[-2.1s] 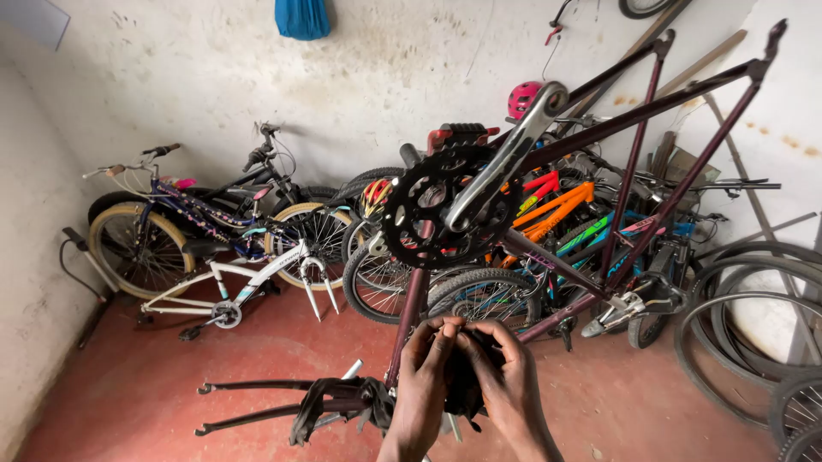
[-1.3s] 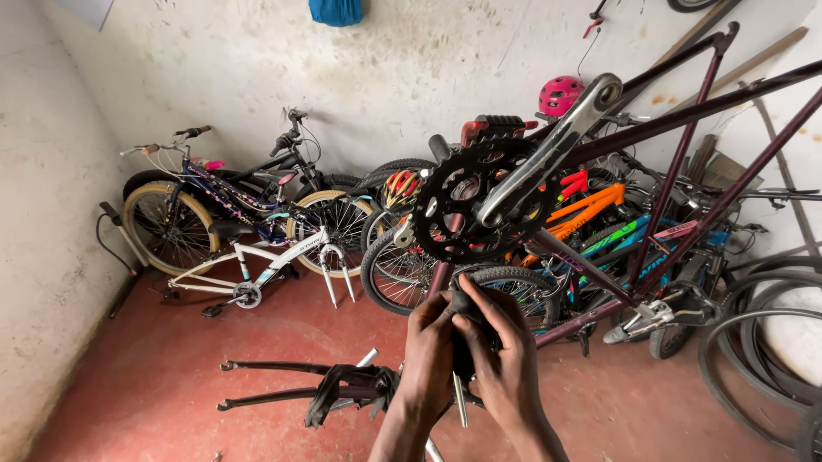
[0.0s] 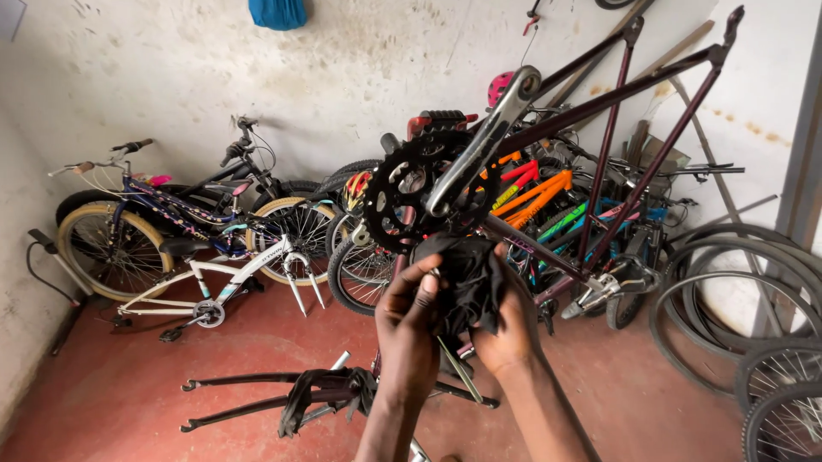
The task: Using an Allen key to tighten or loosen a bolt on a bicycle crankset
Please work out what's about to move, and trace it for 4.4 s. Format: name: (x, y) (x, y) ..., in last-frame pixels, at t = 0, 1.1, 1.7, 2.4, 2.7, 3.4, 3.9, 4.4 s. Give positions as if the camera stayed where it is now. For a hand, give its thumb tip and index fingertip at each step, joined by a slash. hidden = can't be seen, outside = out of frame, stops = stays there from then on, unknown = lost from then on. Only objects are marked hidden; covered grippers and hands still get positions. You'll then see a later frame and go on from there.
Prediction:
black cloth: (467, 285) outside stops
dark grey camouflage rag: (324, 395) (324, 395) (371, 373) (344, 356) (285, 403) (269, 398) (280, 366) (306, 384)
metal Allen key: (459, 368) hidden (357, 408) (349, 400) hidden hidden hidden hidden
small silver crank bolt: (434, 272) hidden (356, 327) (340, 324) (338, 314) (342, 296) (349, 301) (357, 305)
left hand: (433, 281)/(437, 261) (383, 316)/(392, 321) (350, 329)/(357, 324) (334, 327)/(344, 317) (330, 321)/(343, 309) (336, 298)/(349, 288) (343, 298)/(356, 287) (350, 305)/(359, 291)
right hand: (504, 250)/(466, 251) (426, 316)/(438, 337) (380, 351)/(371, 346) (396, 302)/(391, 283) (338, 325)/(341, 304) (349, 315)/(353, 312) (363, 308)/(366, 304) (401, 302)/(385, 303)

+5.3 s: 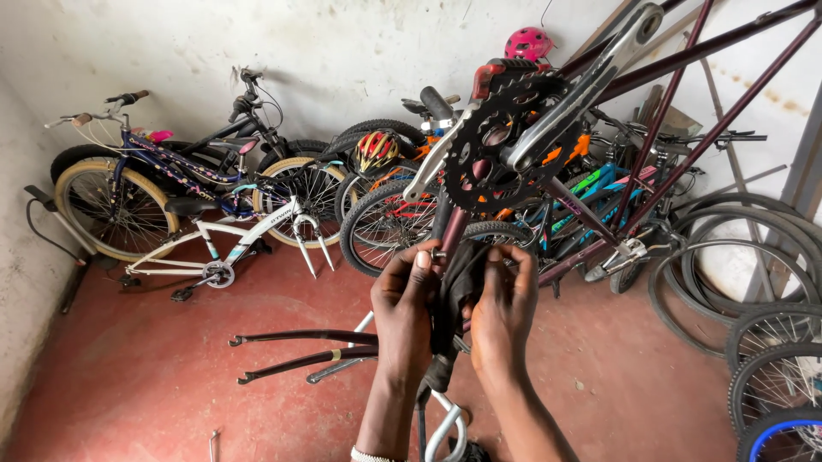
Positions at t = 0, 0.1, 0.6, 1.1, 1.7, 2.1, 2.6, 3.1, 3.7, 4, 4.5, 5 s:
dark grey camouflage rag: (450, 308) (448, 307) (440, 322) (439, 314) (444, 331) (442, 328) (439, 336) (441, 334) (449, 299) (448, 305) (454, 307) (457, 324)
small silver crank bolt: (438, 255) (442, 255) (430, 245) (440, 248) (435, 253) (435, 251) (436, 248) (445, 249) (444, 237) (453, 235) (463, 237) (460, 251)
left hand: (431, 250)/(440, 242) (428, 249)/(437, 245) (428, 242)/(441, 251) (436, 250)/(442, 249) (427, 249)/(439, 244) (441, 259)/(435, 239) (440, 259)/(434, 236) (457, 259)/(454, 236) (454, 248)/(447, 227) (463, 248)/(454, 227) (469, 249)/(465, 224) (461, 242)/(463, 242)
right hand: (496, 254)/(493, 250) (483, 249)/(478, 250) (436, 261)/(442, 237) (448, 250)/(453, 265) (447, 253)/(452, 241) (444, 251)/(437, 242) (452, 256)/(444, 245) (453, 245)/(448, 235) (456, 242)/(461, 235) (465, 237)/(469, 234) (468, 233)/(467, 235) (464, 250)/(464, 252)

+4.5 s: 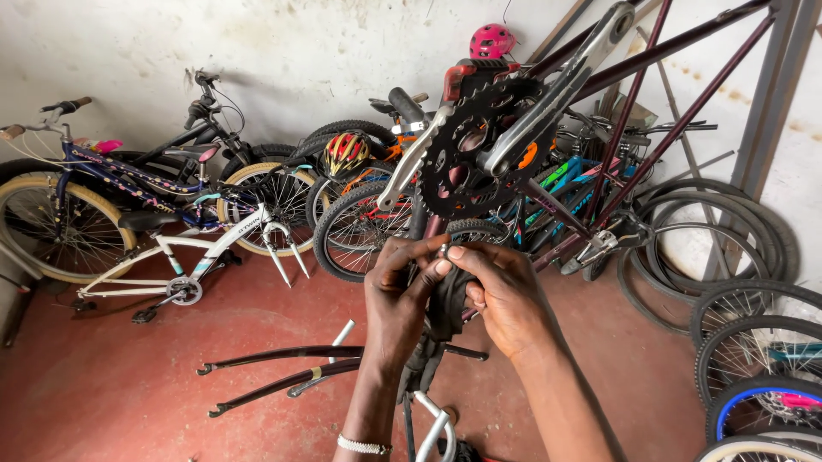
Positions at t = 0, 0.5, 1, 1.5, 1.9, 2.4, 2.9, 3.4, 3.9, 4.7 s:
dark grey camouflage rag: (437, 323) (441, 342) (443, 334) (458, 316) (461, 325) (457, 325) (449, 334) (451, 322) (442, 345) (446, 339)
metal Allen key: hidden (435, 331) (427, 321) (438, 296) (439, 296) hidden hidden hidden hidden hidden
small silver crank bolt: (443, 250) (440, 263) (435, 260) (446, 254) (449, 259) (453, 255) (446, 255) (447, 259) (440, 261) (453, 281)
left hand: (450, 262)/(444, 236) (441, 255)/(443, 253) (433, 254)/(439, 256) (440, 246)/(458, 244) (436, 247)/(455, 246) (446, 256)/(454, 242) (450, 264)/(447, 239) (457, 269)/(446, 244) (445, 266)/(436, 244) (455, 285)/(452, 272)
right hand: (447, 246)/(447, 246) (444, 262)/(444, 265) (444, 264)/(444, 266) (465, 251)/(466, 256) (475, 249)/(480, 244) (457, 262)/(470, 249) (462, 259)/(466, 251) (472, 260)/(476, 248) (451, 273)/(456, 260) (468, 265)/(458, 272)

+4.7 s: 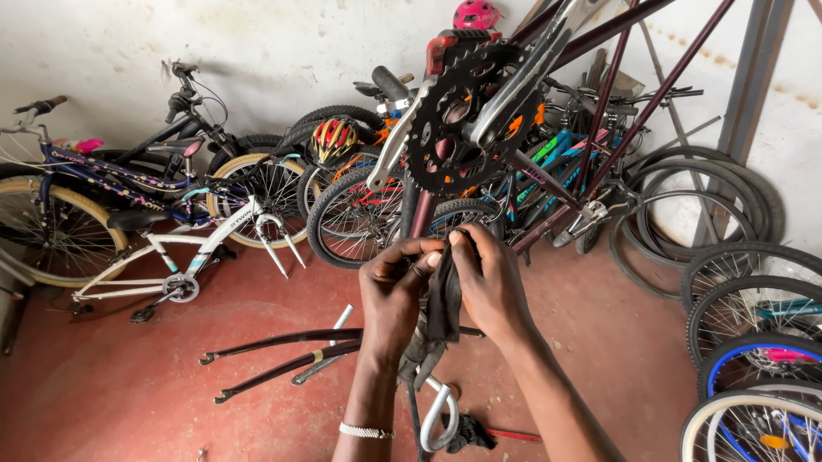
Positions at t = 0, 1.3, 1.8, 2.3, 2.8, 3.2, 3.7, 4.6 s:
dark grey camouflage rag: (439, 308) (429, 322) (429, 320) (421, 310) (430, 303) (428, 305) (427, 313) (425, 320)
small silver crank bolt: (443, 250) (434, 241) (436, 230) (423, 222) (428, 219) (427, 218) (433, 222) (425, 229)
left hand: (444, 254)/(442, 242) (451, 256)/(436, 219) (451, 241)/(431, 203) (434, 229)/(423, 200) (432, 227)/(429, 199) (422, 218)/(428, 207) (433, 225)/(435, 212) (426, 222)/(435, 208)
right hand: (457, 235)/(448, 243) (446, 231)/(435, 220) (447, 234)/(449, 238) (441, 231)/(443, 225) (444, 236)/(444, 222) (439, 233)/(441, 219) (442, 226)/(436, 212) (437, 237)/(431, 226)

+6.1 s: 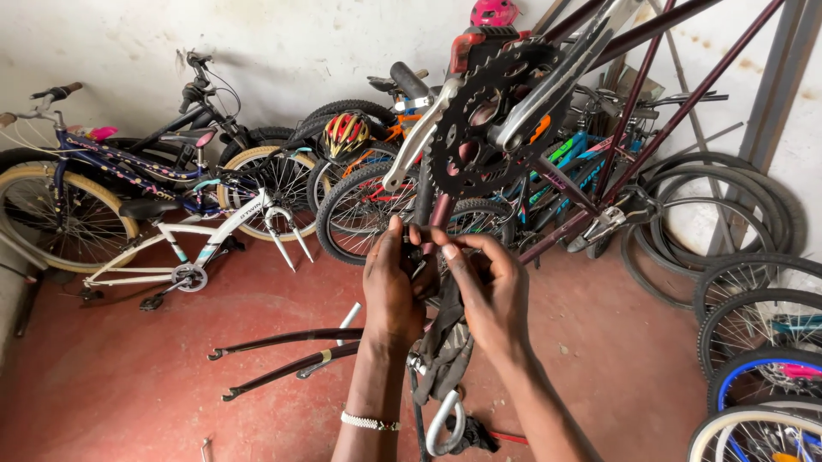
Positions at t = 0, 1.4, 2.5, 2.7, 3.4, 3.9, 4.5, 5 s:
dark grey camouflage rag: (448, 331) (448, 318) (438, 321) (441, 316) (445, 293) (448, 309) (443, 318) (448, 329)
small silver crank bolt: hidden (490, 276) hidden hidden hidden (479, 290) hidden hidden
small silver crank bolt: (425, 248) (426, 243) hidden hidden (428, 231) (444, 237) hidden hidden
left hand: (393, 220)/(419, 242) (420, 243)/(431, 246) (429, 250)/(432, 255) (445, 246)/(445, 250) (429, 234)/(434, 240) (450, 243)/(445, 236) (463, 250)/(463, 256) (443, 239)/(455, 246)
right hand: (451, 250)/(446, 246) (488, 233)/(489, 232) (454, 242)/(456, 227) (453, 243)/(458, 234) (475, 224)/(465, 257) (485, 244)/(470, 234) (457, 230)/(459, 223) (454, 244)/(445, 238)

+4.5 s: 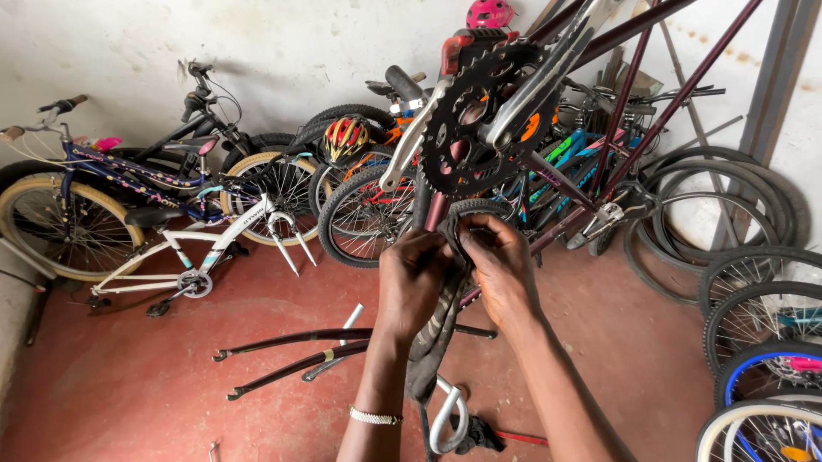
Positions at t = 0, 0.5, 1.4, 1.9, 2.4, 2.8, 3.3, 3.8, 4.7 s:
dark grey camouflage rag: (438, 314) (443, 325) (437, 312) (443, 316) (438, 297) (445, 329) (453, 332) (451, 286) (445, 316)
metal Allen key: hidden hidden hidden hidden hidden (437, 311) (455, 338) (448, 336) (440, 329)
left hand: (456, 247)/(457, 254) (437, 237)/(449, 243) (435, 236)/(438, 236) (441, 237)/(442, 237) (428, 232)/(430, 241) (438, 245)/(434, 240) (447, 238)/(443, 245) (444, 239)/(435, 251) (443, 232)/(434, 239)
right hand: (450, 228)/(452, 222) (447, 242)/(438, 236) (444, 256)/(439, 245) (448, 230)/(447, 220) (451, 252)/(445, 261) (440, 245)/(436, 249) (460, 245)/(447, 248) (453, 246)/(442, 245) (453, 245)/(451, 250)

